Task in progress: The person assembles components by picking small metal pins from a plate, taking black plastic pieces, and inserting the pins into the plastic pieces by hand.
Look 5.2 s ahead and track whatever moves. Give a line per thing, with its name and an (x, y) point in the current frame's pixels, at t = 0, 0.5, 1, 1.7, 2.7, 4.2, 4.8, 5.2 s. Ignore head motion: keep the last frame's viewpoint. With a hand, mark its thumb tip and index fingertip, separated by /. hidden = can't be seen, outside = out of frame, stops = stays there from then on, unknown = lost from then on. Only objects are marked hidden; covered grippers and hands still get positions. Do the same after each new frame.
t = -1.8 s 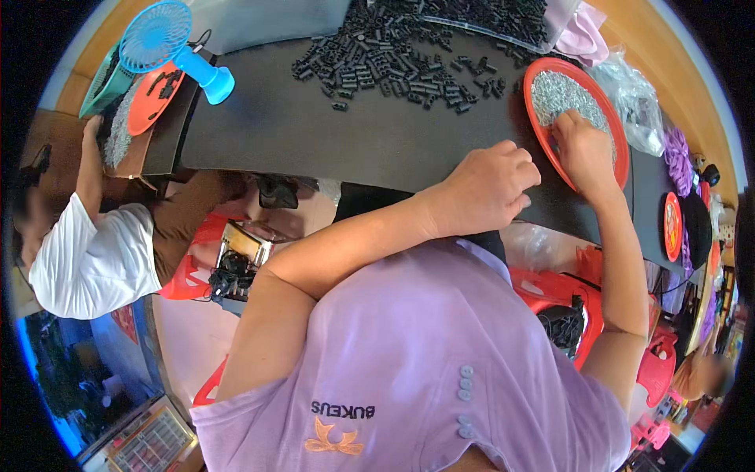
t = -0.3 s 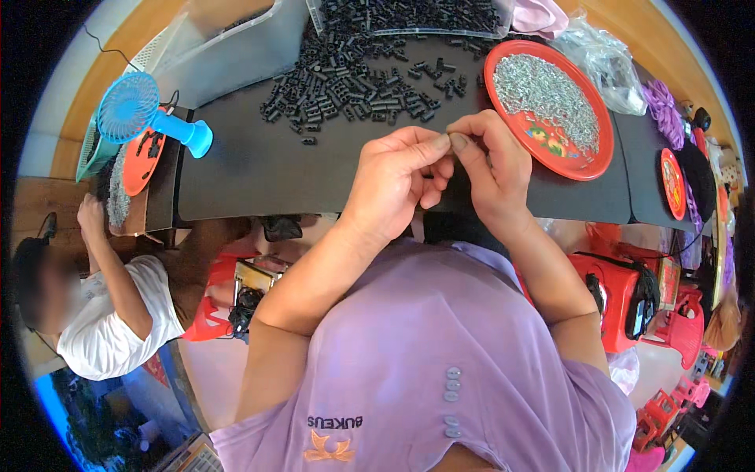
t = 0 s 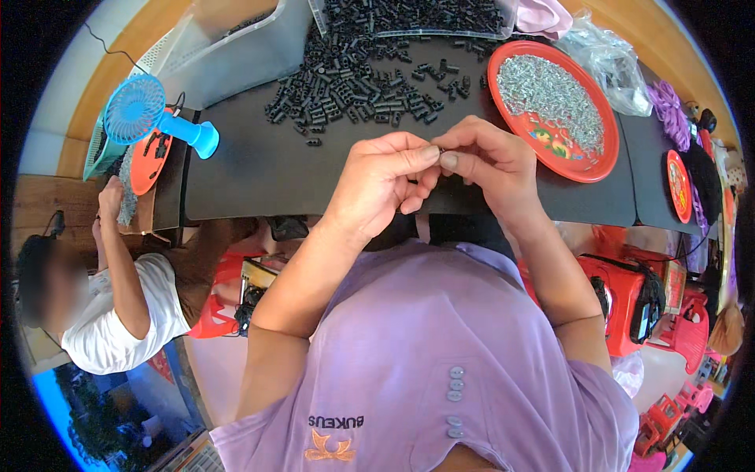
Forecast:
small metal spring pin: (440, 150) (454, 159) (446, 170) (451, 165) (444, 124) hidden hidden hidden
black plastic barrel piece: hidden hidden hidden (438, 83) (442, 130) (431, 144) stops
left hand: (430, 146)/(433, 158) (381, 105)/(405, 97) (449, 65)/(454, 50) (427, 82)/(432, 81) (441, 146)/(439, 133) (425, 146)/(426, 144) (424, 147)/(430, 146) (430, 151)/(435, 148)
right hand: (445, 156)/(440, 149) (460, 162)/(459, 157) (453, 176)/(456, 166) (455, 171)/(456, 164) (450, 133)/(456, 121) (449, 157)/(441, 138) (442, 154)/(437, 142) (455, 67)/(454, 59)

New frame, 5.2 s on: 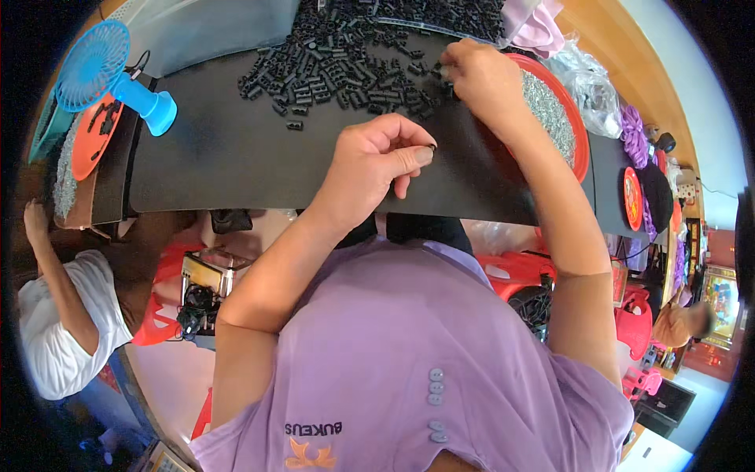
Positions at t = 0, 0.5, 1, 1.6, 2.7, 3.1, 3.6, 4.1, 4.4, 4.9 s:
black plastic barrel piece: (432, 147) (425, 138) (418, 129) (418, 132) (413, 130) (410, 127) (417, 133) (425, 141) (438, 148) (446, 149)
small black plastic plunger: hidden (446, 70) (425, 120) (426, 129) (420, 123) (414, 117) (419, 123) (427, 130) (441, 137) hidden
left hand: (427, 150)/(430, 147) (418, 144)/(425, 135) (416, 132)/(416, 123) (413, 135)/(415, 126) (410, 131)/(410, 123) (406, 127)/(409, 120) (410, 130)/(414, 127) (410, 134)/(417, 136) (411, 134)/(424, 142) (435, 133)/(437, 136)
right hand: (450, 68)/(449, 59) (449, 74)/(448, 71) (437, 117)/(425, 110) (435, 132)/(432, 122) (425, 129)/(428, 117) (418, 145)/(425, 119) (414, 143)/(428, 120) (412, 150)/(433, 128) (421, 155)/(445, 137) (419, 157)/(441, 132)

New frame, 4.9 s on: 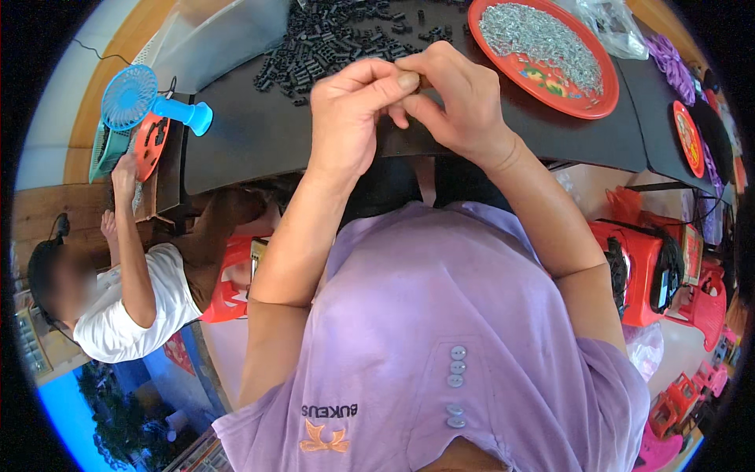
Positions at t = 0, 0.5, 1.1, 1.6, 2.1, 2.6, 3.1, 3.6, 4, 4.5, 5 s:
small metal spring pin: hidden hidden hidden hidden (499, 83) (467, 91) (461, 95) (463, 95) (464, 88) (425, 70) (422, 78)
black plastic barrel piece: hidden hidden hidden hidden hidden hidden hidden (431, 14) (414, 48) (416, 74) (419, 79)
left hand: (399, 70)/(408, 74) outside (516, 60)/(515, 52) (526, 57)/(521, 50) (496, 78)/(496, 88) (379, 30)/(376, 29) (424, 12)/(420, 3) (426, 19)/(427, 15) (413, 52)/(418, 43) (415, 82)/(416, 72) (415, 84)/(419, 76)
right hand: (401, 99)/(406, 68) (541, 94)/(553, 93) (560, 98)/(568, 95) (564, 102)/(571, 94) (504, 95)/(505, 80) (477, 92)/(479, 87) (472, 95)/(476, 89) (473, 95)/(478, 89) (472, 91)/(477, 83) (438, 71)/(439, 62) (436, 81)/(430, 72)

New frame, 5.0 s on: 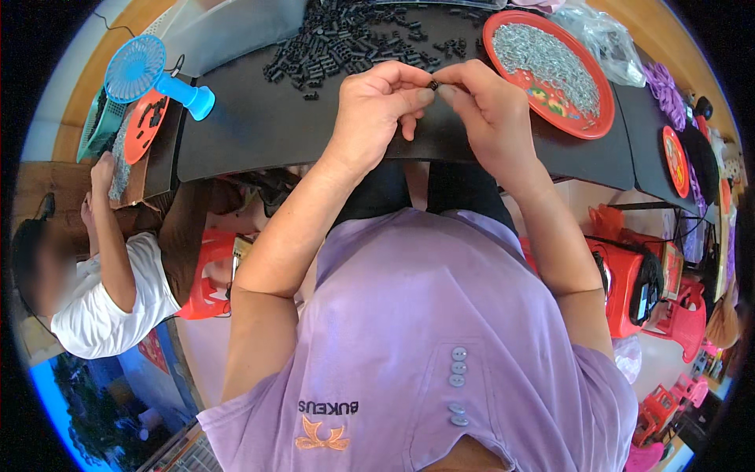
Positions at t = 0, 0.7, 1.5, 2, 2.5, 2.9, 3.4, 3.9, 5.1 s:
black plastic barrel piece: (432, 86) (429, 95) (426, 106) (431, 109) (431, 109) (425, 96) (431, 99) (440, 107) (416, 78)
red plate of metal pins: (549, 74) (549, 74) (575, 94) (550, 78) (530, 67) stops
left hand: (428, 90)/(432, 83) (452, 115)/(452, 112) (420, 106)/(425, 102) (423, 114)/(426, 107) (423, 115)/(427, 109) (418, 96)/(423, 93) (421, 100)/(426, 98) (433, 111)/(436, 111) (410, 83)/(415, 78)
right hand: (449, 90)/(444, 80) (461, 124)/(460, 102) (567, 144)/(572, 129) (540, 129)/(541, 110) (515, 121)/(517, 95) (435, 114)/(424, 82) (424, 47)/(418, 36) (414, 45)/(404, 39) (430, 64)/(419, 59)

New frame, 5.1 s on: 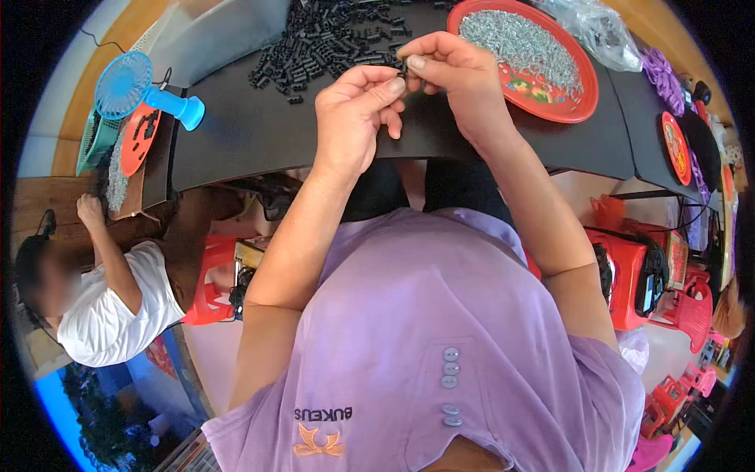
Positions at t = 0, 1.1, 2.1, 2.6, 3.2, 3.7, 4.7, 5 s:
small black plastic plunger: (402, 64) (402, 69) (403, 75) (407, 80) (401, 70) stops
right hand: (413, 59)/(402, 55) (411, 72)/(406, 62) (410, 81)/(407, 68) (411, 82)/(409, 74) (410, 84)/(404, 64) (411, 75)/(410, 66) (397, 100)/(398, 70) (400, 100)/(407, 85)

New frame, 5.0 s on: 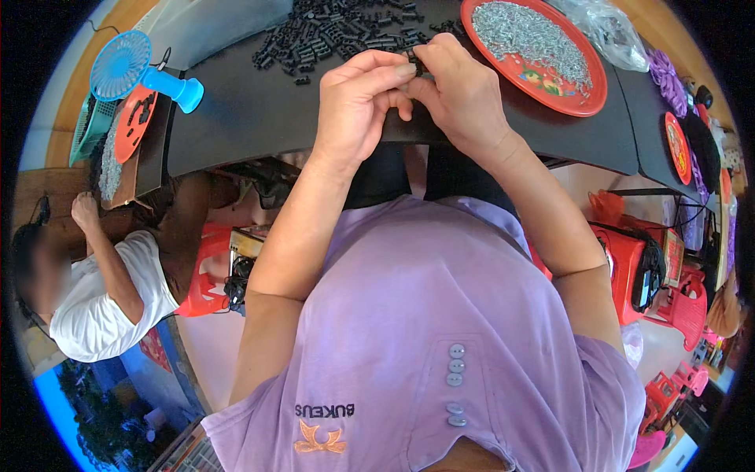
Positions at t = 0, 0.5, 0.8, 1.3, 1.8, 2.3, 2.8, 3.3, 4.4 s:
black plastic barrel piece: (416, 67) (416, 68) (413, 68) (415, 65) (426, 74) (423, 77) (423, 76) (418, 78) (433, 90)
small black plastic plunger: (413, 55) (411, 60) (411, 64) (414, 58) (425, 62) (422, 65) (423, 65) (417, 65) (433, 81)
left hand: (399, 66)/(408, 64) (406, 68)/(405, 62) (407, 70)/(404, 63) (413, 69)/(407, 61) (410, 70)/(419, 70) (409, 73)/(416, 75) stops
right hand: (412, 84)/(421, 68) (411, 88)/(423, 75) (410, 92)/(425, 82) (417, 89)/(422, 63) (425, 89)/(427, 50) (416, 97)/(425, 59) (417, 91)/(423, 58) (411, 91)/(417, 60) (419, 94)/(432, 71)

